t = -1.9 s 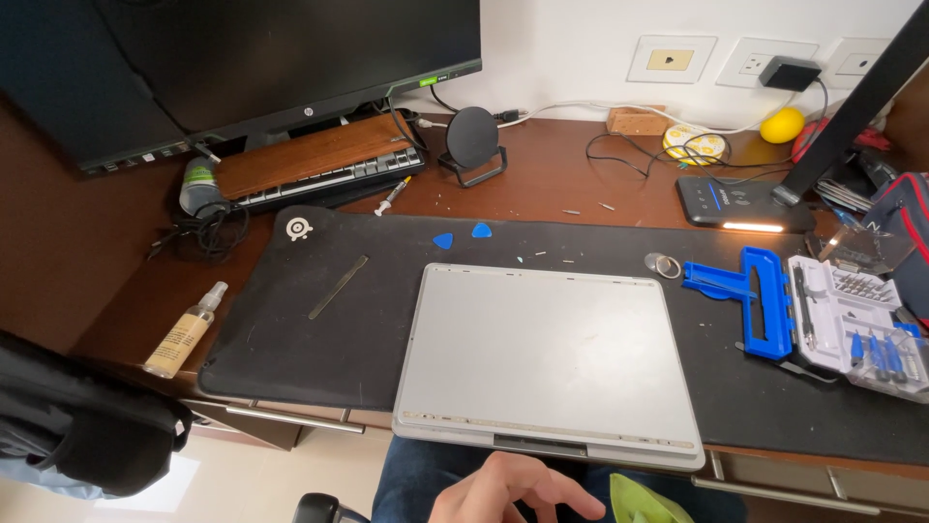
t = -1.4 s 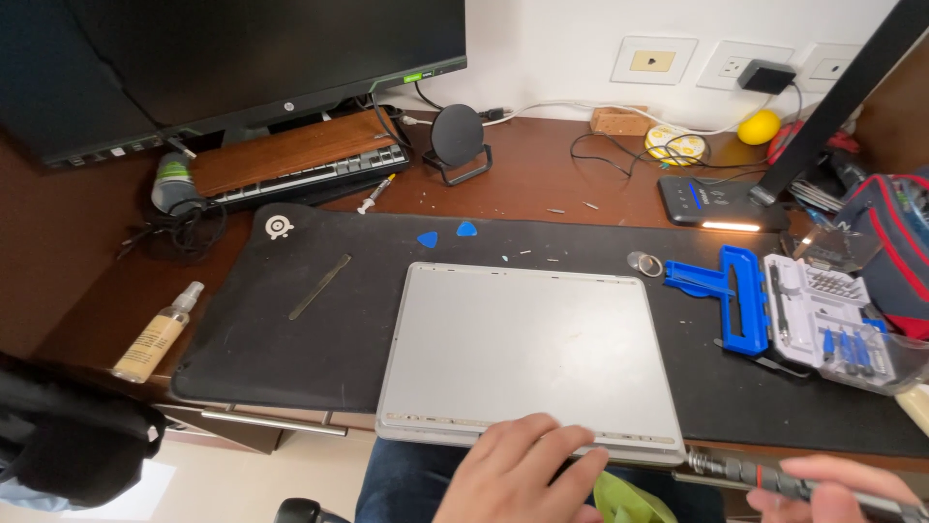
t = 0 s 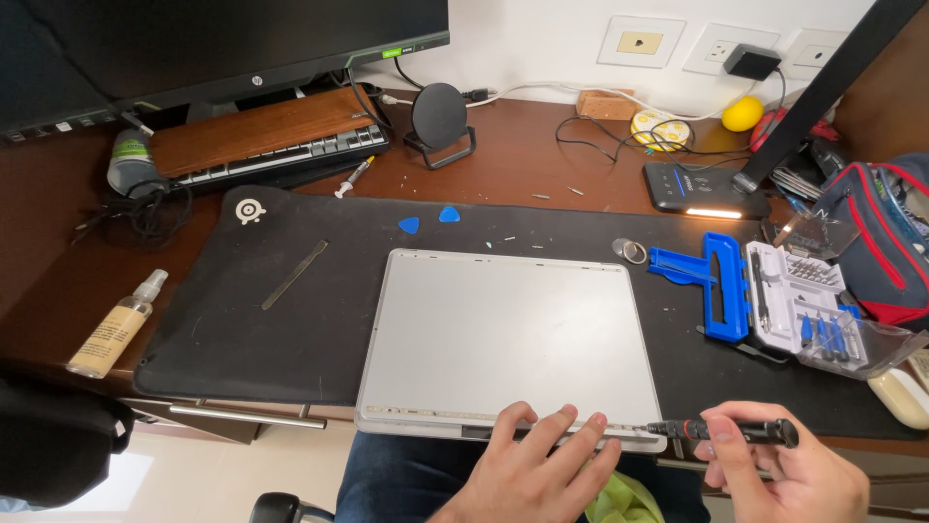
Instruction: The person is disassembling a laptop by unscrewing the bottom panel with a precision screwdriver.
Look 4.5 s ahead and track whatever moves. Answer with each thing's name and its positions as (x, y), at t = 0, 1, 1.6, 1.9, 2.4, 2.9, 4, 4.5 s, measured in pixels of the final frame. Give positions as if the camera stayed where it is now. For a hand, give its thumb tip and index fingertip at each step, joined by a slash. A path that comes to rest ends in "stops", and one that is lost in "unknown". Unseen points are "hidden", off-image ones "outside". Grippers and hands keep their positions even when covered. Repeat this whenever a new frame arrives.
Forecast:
black precision screwdriver with red ring: (718, 430) (682, 416) (675, 409) (673, 397) (665, 403) (662, 410) (667, 402) (671, 404)
right hand: (716, 400)/(704, 417) (664, 414)/(670, 418) (656, 415)/(659, 418) (654, 413)/(677, 385) (666, 410)/(699, 411) (662, 422)/(699, 408) (664, 411)/(705, 403) (657, 409)/(706, 401)

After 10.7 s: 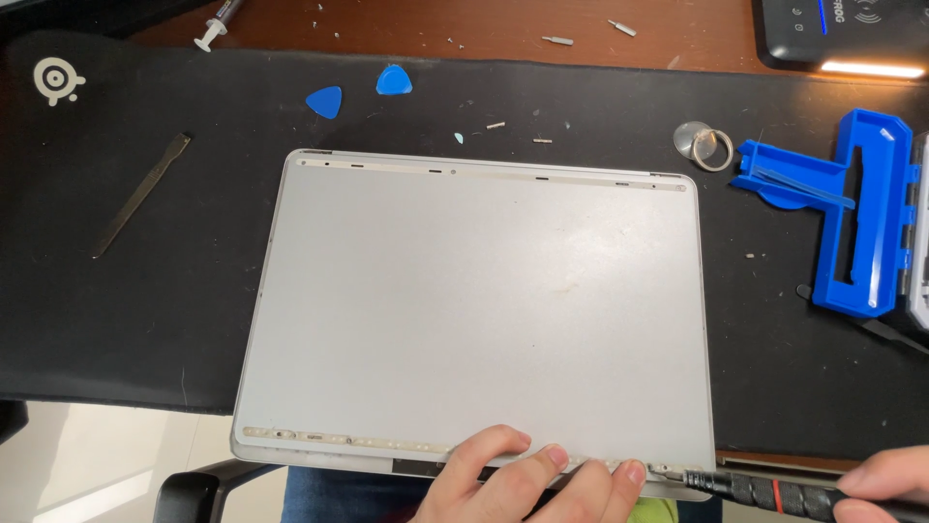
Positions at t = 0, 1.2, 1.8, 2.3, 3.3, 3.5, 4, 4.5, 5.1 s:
black precision screwdriver with red ring: (806, 501) (803, 435) (773, 436) (792, 461) (751, 456) (759, 459) (798, 477) (828, 485) (767, 456)
tiny silver screw: hidden (646, 441) (639, 463) (632, 467) (647, 512) (653, 506) (667, 503) (651, 427) (638, 424)
left hand: (629, 480)/(633, 465) (629, 446)/(642, 445) (627, 467)/(635, 446) (622, 468)/(610, 407) (623, 482)/(624, 437) (631, 484)/(621, 431) (648, 495)/(635, 422) outside/(644, 485) (626, 497)/(633, 492)
right hand: (838, 509)/(841, 481) (853, 403)/(815, 417) (808, 430)/(791, 424) (826, 451)/(817, 440) (817, 505)/(795, 447) (807, 515)/(803, 447) (844, 498)/(812, 455) (895, 485)/(854, 457) (770, 437)/(741, 449)

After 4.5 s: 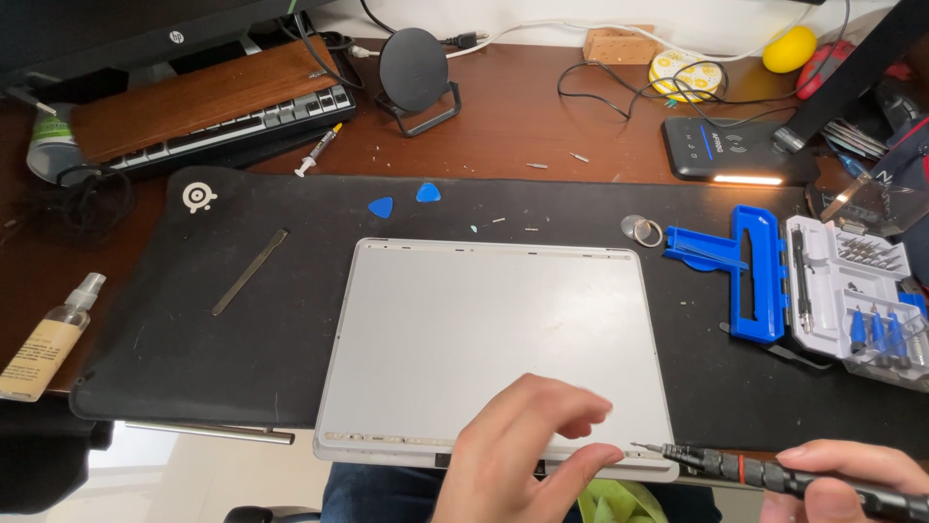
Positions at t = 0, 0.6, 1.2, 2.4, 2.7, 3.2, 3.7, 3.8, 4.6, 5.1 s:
black precision screwdriver with red ring: (766, 475) (730, 469) (712, 468) (652, 442) (657, 461) (654, 467) (658, 451) (659, 457) (671, 438) (678, 427)
left hand: (619, 444)/(604, 422) (606, 465)/(609, 459) (602, 463)/(606, 461) (580, 483)/(601, 469) (576, 486)/(601, 481) (577, 485)/(604, 477) (580, 490)/(610, 479) (585, 491)/(609, 478) (607, 482)/(609, 482) (617, 483)/(611, 484)
right hand: (804, 463)/(783, 453) (728, 450)/(712, 469) (684, 444)/(684, 455) (670, 462)/(666, 433) (651, 449)/(748, 473) (656, 438)/(753, 469) (661, 458)/(685, 422) (658, 459)/(711, 448) (647, 434)/(733, 441) (664, 432)/(713, 418)

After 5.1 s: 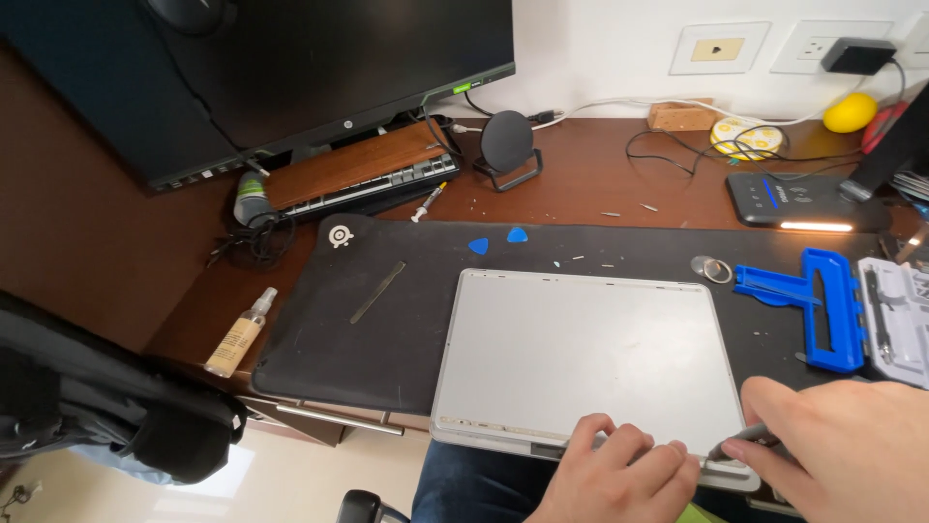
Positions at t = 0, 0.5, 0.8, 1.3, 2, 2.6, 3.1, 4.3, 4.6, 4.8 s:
black precision screwdriver with red ring: (748, 437) (753, 429) (794, 393) (789, 365) (816, 376) (762, 516) (749, 522) outside outside (752, 522)
tiny silver screw: hidden hidden hidden hidden hidden (618, 450) (620, 464) (628, 467) stops
left hand: (688, 464)/(682, 464) (691, 473)/(683, 464) (673, 468)/(673, 439) (461, 208)/(476, 212) (499, 209)/(499, 213) (607, 436)/(611, 443) (611, 448)/(612, 453) (614, 453)/(618, 459) stops
right hand: (734, 442)/(782, 430) (705, 423)/(769, 433) (825, 359)/(821, 380) (839, 365)/(812, 367) (870, 376)/(833, 371) (825, 506)/outside outside/(794, 507) outside outside outside/(792, 513)

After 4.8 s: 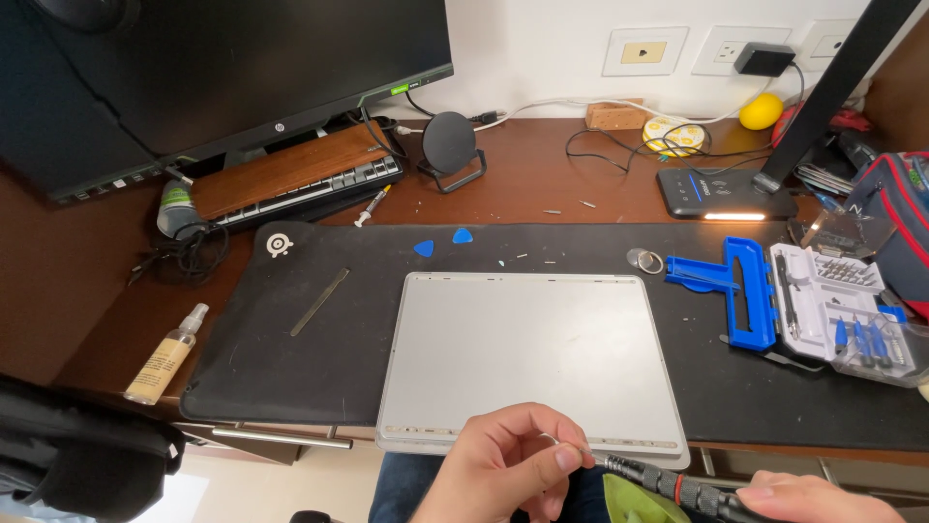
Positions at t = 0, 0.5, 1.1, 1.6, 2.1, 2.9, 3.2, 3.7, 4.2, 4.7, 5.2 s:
black precision screwdriver with red ring: (707, 498) (692, 490) (738, 484) (733, 479) (737, 482) (741, 486) (740, 486) (742, 487) (731, 482) (703, 448) (700, 443)
tiny silver screw: (592, 461) (591, 456) (593, 440) (590, 439) (592, 439) (594, 442) (594, 443) (594, 446) (591, 443) (580, 430) (581, 429)
left hand: (576, 447)/(583, 450) (583, 438)/(585, 450) (584, 438)/(589, 444) (580, 437)/(583, 441) (582, 439)/(586, 442) (582, 439)/(590, 443) (583, 441)/(591, 443) (581, 442)/(590, 444) (581, 441)/(585, 445) (569, 429)/(574, 434) (569, 430)/(575, 435)
right hand: outside/(742, 485) (752, 521)/(717, 462) (771, 462)/(740, 516) (797, 486)/(766, 461) (802, 489)/(773, 462) (815, 497)/(780, 469) (814, 493)/(778, 465) (817, 497)/(779, 469) (785, 482)/(761, 459) (711, 449)/(710, 426) (711, 439)/(697, 423)

